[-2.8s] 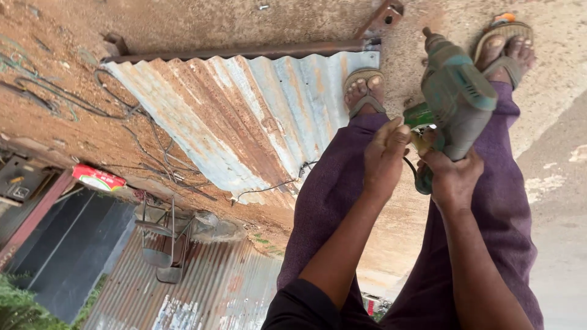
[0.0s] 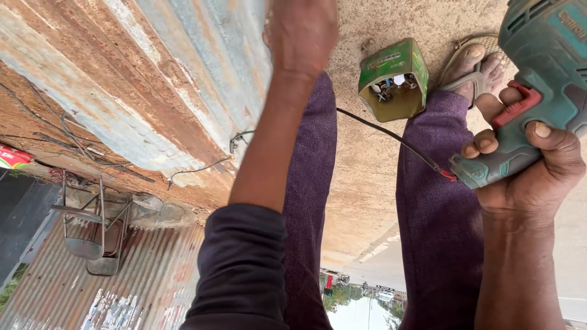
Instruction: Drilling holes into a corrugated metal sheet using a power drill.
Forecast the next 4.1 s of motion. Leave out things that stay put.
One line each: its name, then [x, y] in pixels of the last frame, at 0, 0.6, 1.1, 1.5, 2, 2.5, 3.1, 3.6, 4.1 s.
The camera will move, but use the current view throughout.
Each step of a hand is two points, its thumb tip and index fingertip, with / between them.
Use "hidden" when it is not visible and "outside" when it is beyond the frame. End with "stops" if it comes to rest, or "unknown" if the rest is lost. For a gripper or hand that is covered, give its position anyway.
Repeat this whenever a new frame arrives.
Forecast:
teal corded power drill: [543, 82] [553, 99] [549, 89] [546, 83] [559, 76] [576, 73] [586, 65] outside [582, 67]
green tin of screws: [393, 81] [399, 68] [393, 73] [395, 69] [389, 71] [383, 56] [382, 54] [385, 50] [385, 50]
left hand: [349, 8]/[347, 1] [396, 110]/[391, 108] [390, 93]/[392, 95] [379, 97]/[380, 88] [386, 88]/[389, 73] [381, 67]/[381, 57] [381, 74]/[385, 58] [401, 44]/[403, 47] [374, 80]/[374, 72]
right hand: [532, 131]/[518, 100] [532, 144]/[522, 113] [541, 145]/[530, 115] [545, 142]/[535, 119] [543, 145]/[533, 114] [554, 142]/[541, 110] [582, 139]/[546, 107] [586, 143]/[549, 105] [562, 143]/[540, 110]

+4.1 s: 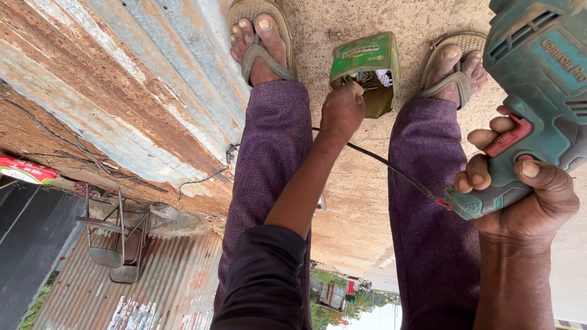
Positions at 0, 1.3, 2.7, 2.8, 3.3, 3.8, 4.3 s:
teal corded power drill: [538, 92] [536, 90] [378, 115] [368, 116] [296, 110] [284, 102] [279, 100]
small silver screw: [358, 86] hidden outside outside outside outside outside
left hand: [359, 97]/[359, 90] [373, 96]/[369, 89] outside outside outside stops
right hand: [522, 171]/[504, 135] [520, 172]/[514, 138] [356, 217]/[369, 168] [351, 217]/[362, 175] [301, 190]/[320, 154] [287, 183]/[309, 145] [278, 182]/[301, 141]

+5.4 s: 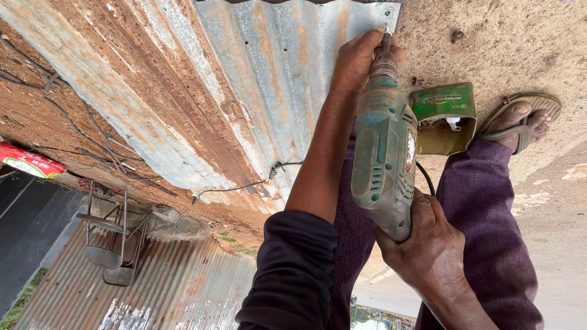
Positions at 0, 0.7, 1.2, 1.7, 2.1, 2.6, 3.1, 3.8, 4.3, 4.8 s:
teal corded power drill: [383, 151] [380, 133] [389, 122] [384, 111] [386, 113] stops
left hand: [380, 31]/[392, 38] [394, 151]/[358, 123] [398, 136]/[367, 114] [397, 132]/[365, 109] [400, 133]/[366, 108] [401, 133]/[368, 110] [403, 132]/[368, 109] [407, 134]/[373, 109] [412, 135]/[378, 108] [404, 127]/[365, 107]
right hand: [380, 228]/[411, 190] [375, 215]/[408, 176] [362, 204]/[400, 177] [360, 196]/[399, 171] [357, 194]/[400, 170] [357, 195]/[398, 175] [358, 192]/[396, 175] [356, 195]/[394, 178] stops

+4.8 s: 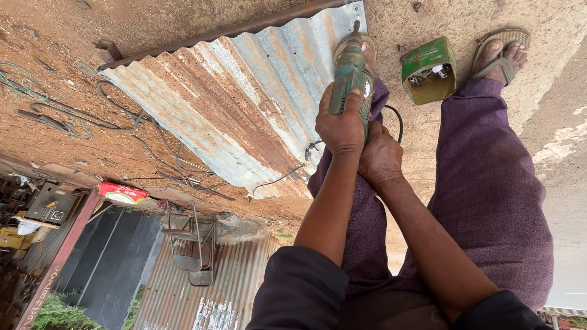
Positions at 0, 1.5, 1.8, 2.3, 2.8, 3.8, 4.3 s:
teal corded power drill: [351, 84] [354, 80] [348, 88] [350, 105] [354, 107] [353, 111] [385, 110]
left hand: [355, 91]/[334, 85] [363, 92]/[340, 80] [353, 97]/[333, 86] [342, 94]/[329, 91] [365, 93]/[345, 90] [364, 107]/[341, 90] [398, 138]/[360, 85]
right hand: [344, 149]/[370, 132] [349, 146]/[376, 122] [345, 152]/[371, 125] [357, 162]/[375, 129] [370, 160]/[382, 125] [368, 164]/[380, 129] [396, 152]/[410, 117]

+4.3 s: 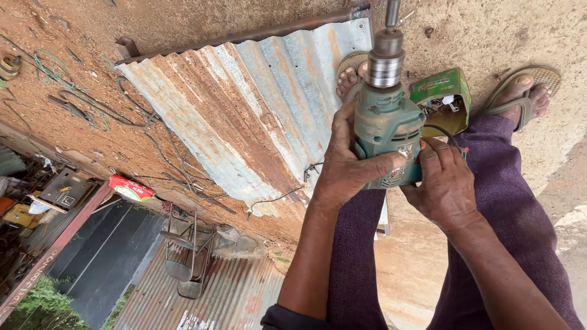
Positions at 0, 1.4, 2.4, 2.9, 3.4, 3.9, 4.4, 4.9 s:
teal corded power drill: [390, 128] [441, 134] [419, 117] [426, 122] [407, 116] [422, 125] [439, 133] [436, 133]
left hand: [397, 161]/[363, 97] [446, 175]/[433, 95] [423, 149]/[396, 73] [429, 156]/[406, 75] [400, 149]/[388, 71] [411, 172]/[405, 84] [424, 183]/[426, 89] [425, 182]/[421, 89]
right hand: [401, 179]/[420, 141] [464, 163]/[458, 149] [427, 191]/[459, 127] [433, 189]/[451, 140] [467, 177]/[477, 136] [459, 178]/[462, 157] [467, 177]/[461, 159] [462, 171]/[477, 133]

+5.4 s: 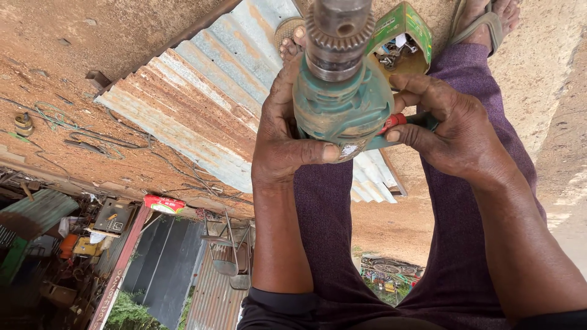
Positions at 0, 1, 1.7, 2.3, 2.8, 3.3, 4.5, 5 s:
teal corded power drill: [342, 99] [334, 93] [319, 85] [323, 82] [388, 54] [416, 52] [346, 106] [341, 106]
small silver screw: outside outside outside outside outside hidden [273, 21] [280, 12]
left hand: [334, 152]/[313, 59] [327, 150]/[310, 62] [317, 113]/[295, 39] [312, 72]/[300, 46] outside/[339, 11] unknown
right hand: [387, 135]/[392, 77] [384, 131]/[390, 65] [364, 154]/[366, 79] [357, 144]/[369, 96] [398, 123]/[425, 77] [413, 128]/[449, 86] [361, 157]/[376, 120] [353, 156]/[367, 116]

